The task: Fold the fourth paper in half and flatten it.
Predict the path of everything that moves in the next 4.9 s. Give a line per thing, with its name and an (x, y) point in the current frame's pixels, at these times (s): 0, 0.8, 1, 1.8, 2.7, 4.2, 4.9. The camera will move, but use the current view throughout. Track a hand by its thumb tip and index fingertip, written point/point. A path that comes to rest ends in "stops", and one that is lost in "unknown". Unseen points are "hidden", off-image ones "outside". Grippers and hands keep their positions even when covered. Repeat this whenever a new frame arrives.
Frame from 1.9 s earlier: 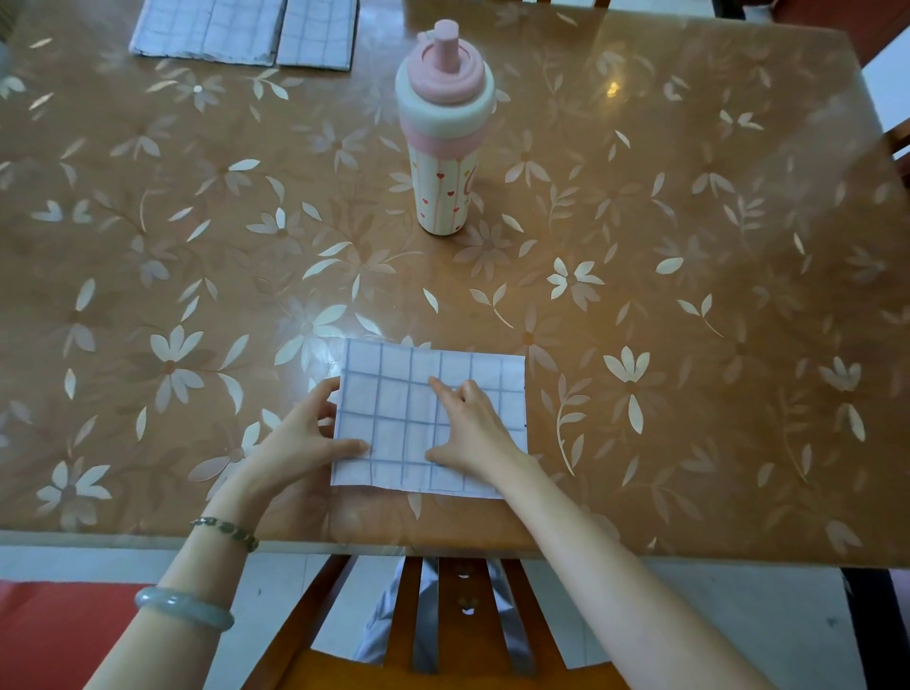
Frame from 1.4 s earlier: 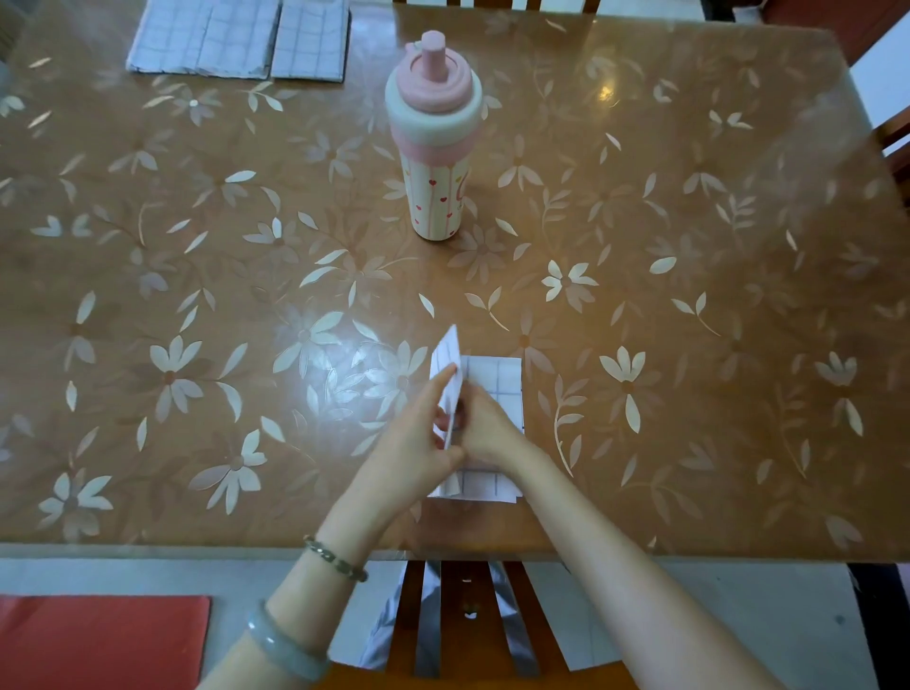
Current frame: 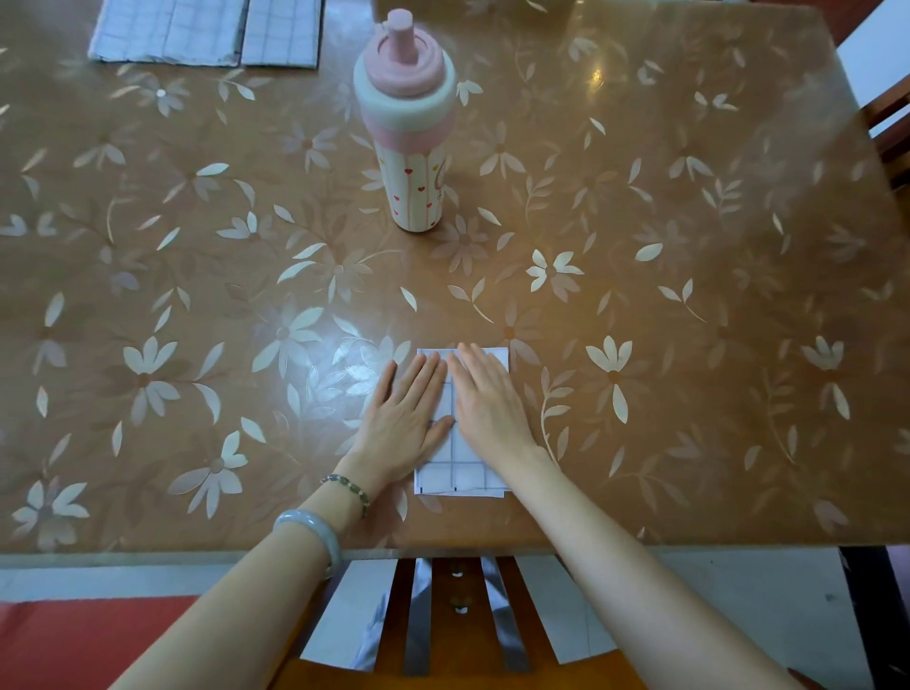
white grid-patterned paper: (461, 421) (462, 421) (463, 421) (463, 421) (455, 438) outside outside
left hand: (449, 410)/(433, 376) (427, 492)/(418, 410) (438, 464)/(424, 385) (447, 481)/(419, 419) (450, 426)/(447, 412) outside outside
right hand: (468, 395)/(458, 360) (480, 393)/(500, 352) (480, 393)/(500, 350) (482, 389)/(499, 344) (499, 391)/(521, 362) outside outside

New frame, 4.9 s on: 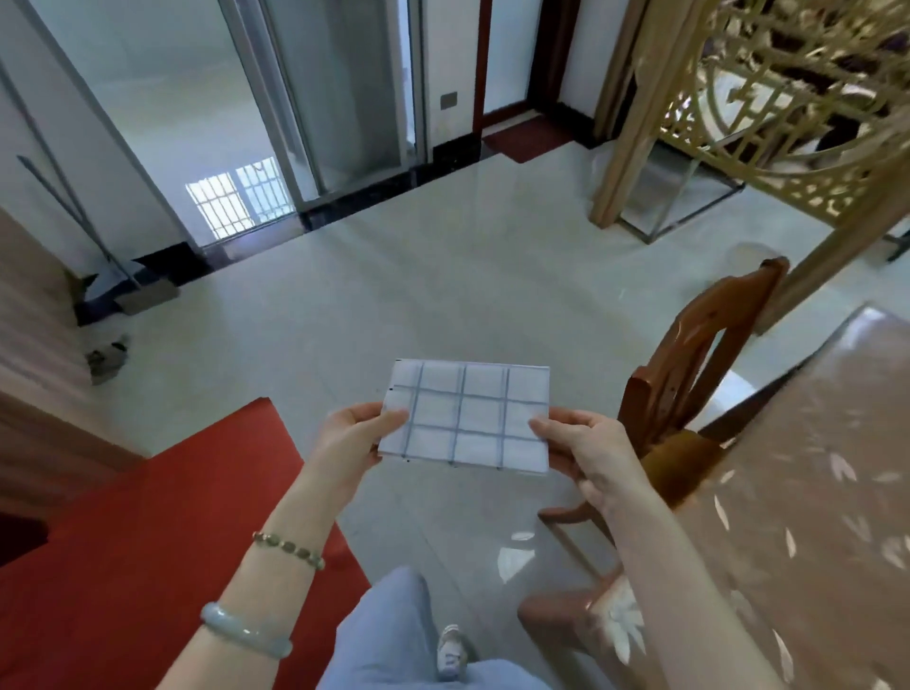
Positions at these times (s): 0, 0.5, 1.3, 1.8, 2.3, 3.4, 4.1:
white grid-patterned paper: (466, 415) (516, 257) (671, 178) (784, 165) (891, 162) outside outside
left hand: (408, 416)/(413, 412) (473, 226)/(480, 230) (647, 141)/(650, 149) (767, 132)/(768, 139) (881, 140)/(882, 126) outside outside
right hand: (529, 427)/(535, 419) (555, 260)/(561, 256) (706, 175)/(704, 185) (813, 169)/(811, 176) outside/(897, 187) outside outside

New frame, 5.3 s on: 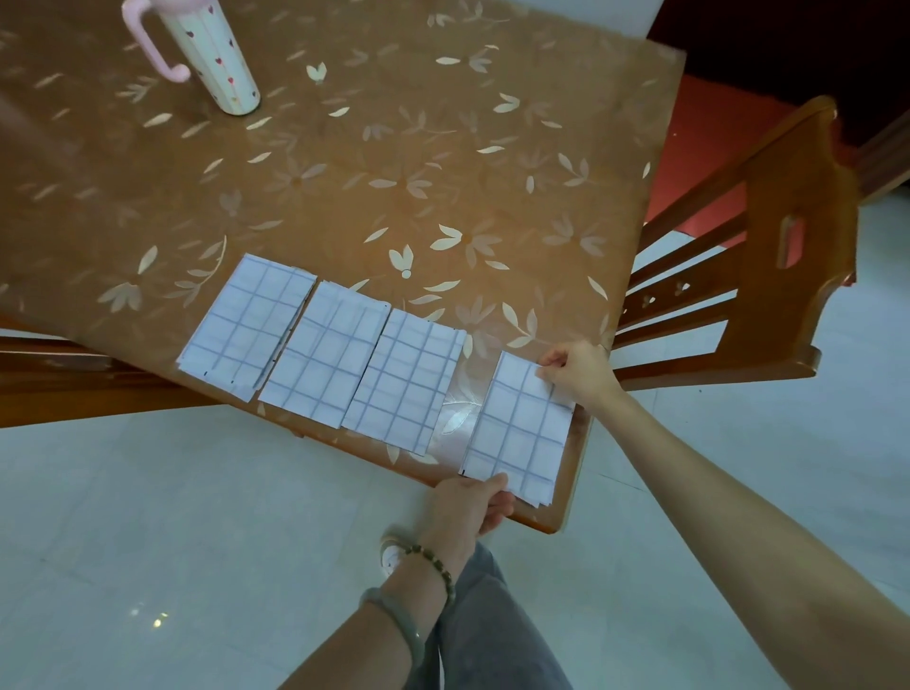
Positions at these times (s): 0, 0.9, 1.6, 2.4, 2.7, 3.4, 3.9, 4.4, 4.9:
folded fine-grid paper: (405, 381) (405, 381) (409, 378) (435, 389) stops
left hand: (510, 475)/(508, 492) (418, 430)/(427, 460) (362, 434)/(372, 392) (372, 451)/(393, 401) (387, 454)/(403, 403) (302, 411)/(310, 365) (286, 362)/(269, 307) (216, 320)/(210, 313) (229, 316)/(220, 319)
right hand: (538, 368)/(537, 367) (558, 358)/(560, 354) (378, 448)/(399, 407) (421, 474)/(435, 439) (419, 470)/(443, 439) (335, 425)/(354, 381) (336, 380)/(350, 363) (276, 347)/(273, 361) (289, 352)/(278, 360)

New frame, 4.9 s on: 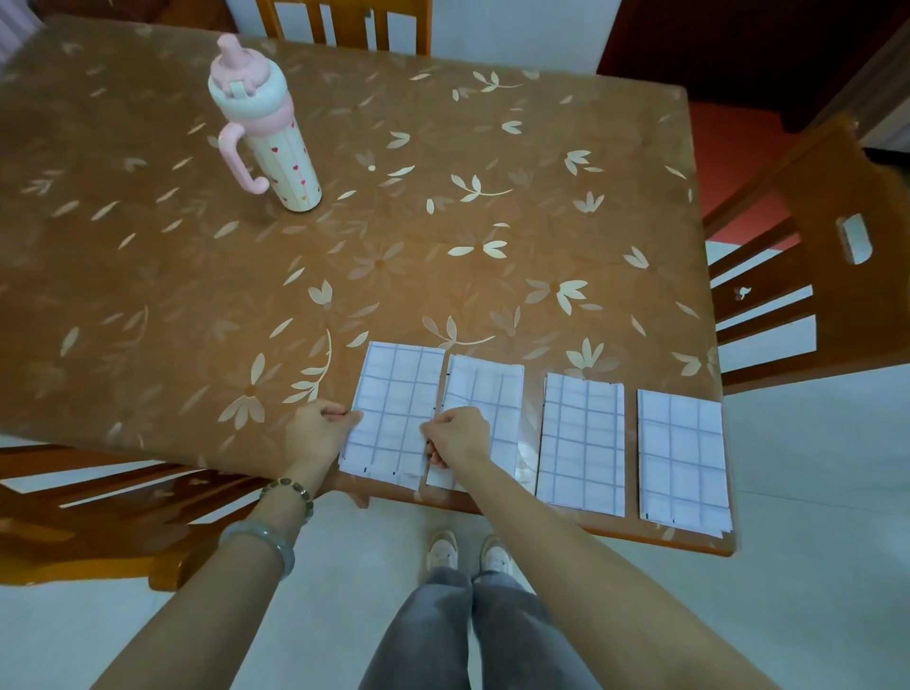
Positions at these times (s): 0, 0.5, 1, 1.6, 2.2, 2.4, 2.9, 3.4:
left hand: (360, 409)/(347, 413) (357, 440)/(344, 444) (346, 434)/(336, 437) (430, 474)/(422, 428) (442, 476)/(424, 443) (447, 476)/(427, 444) (455, 476)/(433, 442) (459, 480)/(437, 442)
right hand: (432, 432)/(426, 444) (435, 439)/(435, 449) (424, 430)/(424, 441) (477, 475)/(484, 454) (570, 469)/(586, 448) (572, 483)/(592, 460) (563, 483)/(582, 459) (552, 480)/(570, 455)

